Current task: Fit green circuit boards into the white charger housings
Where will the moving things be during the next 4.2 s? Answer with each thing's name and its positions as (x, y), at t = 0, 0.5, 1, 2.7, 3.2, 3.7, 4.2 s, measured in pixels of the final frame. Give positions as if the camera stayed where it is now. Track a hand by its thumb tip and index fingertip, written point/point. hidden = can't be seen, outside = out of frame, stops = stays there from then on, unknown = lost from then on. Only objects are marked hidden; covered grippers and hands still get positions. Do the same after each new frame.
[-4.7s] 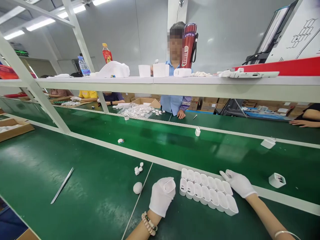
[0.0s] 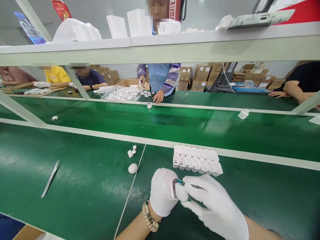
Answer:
white charger housing: (174, 189) (174, 189) (180, 192) hidden hidden (191, 199) (183, 177)
left hand: (178, 182)/(176, 185) (177, 180)/(175, 186) (183, 190)/(184, 187) unknown
right hand: (187, 198)/(184, 197) (184, 198)/(180, 190) (188, 186)/(179, 182) unknown

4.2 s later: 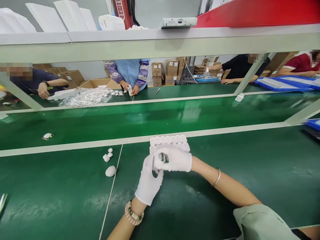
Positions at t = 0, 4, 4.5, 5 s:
white charger housing: (157, 165) hidden (224, 122) (224, 122)

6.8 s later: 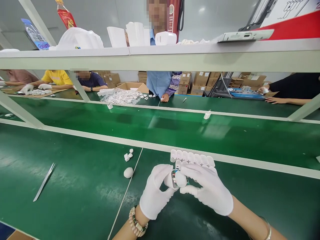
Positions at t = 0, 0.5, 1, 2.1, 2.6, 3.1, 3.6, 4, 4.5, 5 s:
white charger housing: (170, 179) (169, 180) (169, 183) (170, 184) (171, 183) (172, 184) (172, 184) (172, 185) (173, 192) (174, 205)
green circuit board with white pad: (179, 179) (175, 180) (181, 195) (176, 182) (178, 182) (180, 182) (182, 184) (180, 185) (182, 193) (177, 212)
left hand: (174, 184)/(174, 169) (171, 182)/(171, 169) (172, 185)/(169, 172) (172, 187)/(173, 172) (174, 187)/(174, 172) (176, 188)/(175, 173) (178, 191)/(176, 174) (177, 191)/(176, 175) (180, 198)/(182, 182) (186, 199)/(185, 195)
right hand: (182, 186)/(179, 180) (182, 184)/(175, 174) (181, 188)/(176, 181) (183, 187)/(185, 191) (183, 191)/(188, 193) (184, 191)/(189, 193) (185, 196)/(186, 192) (184, 194)/(186, 194) (182, 205)/(175, 186) (182, 227)/(174, 210)

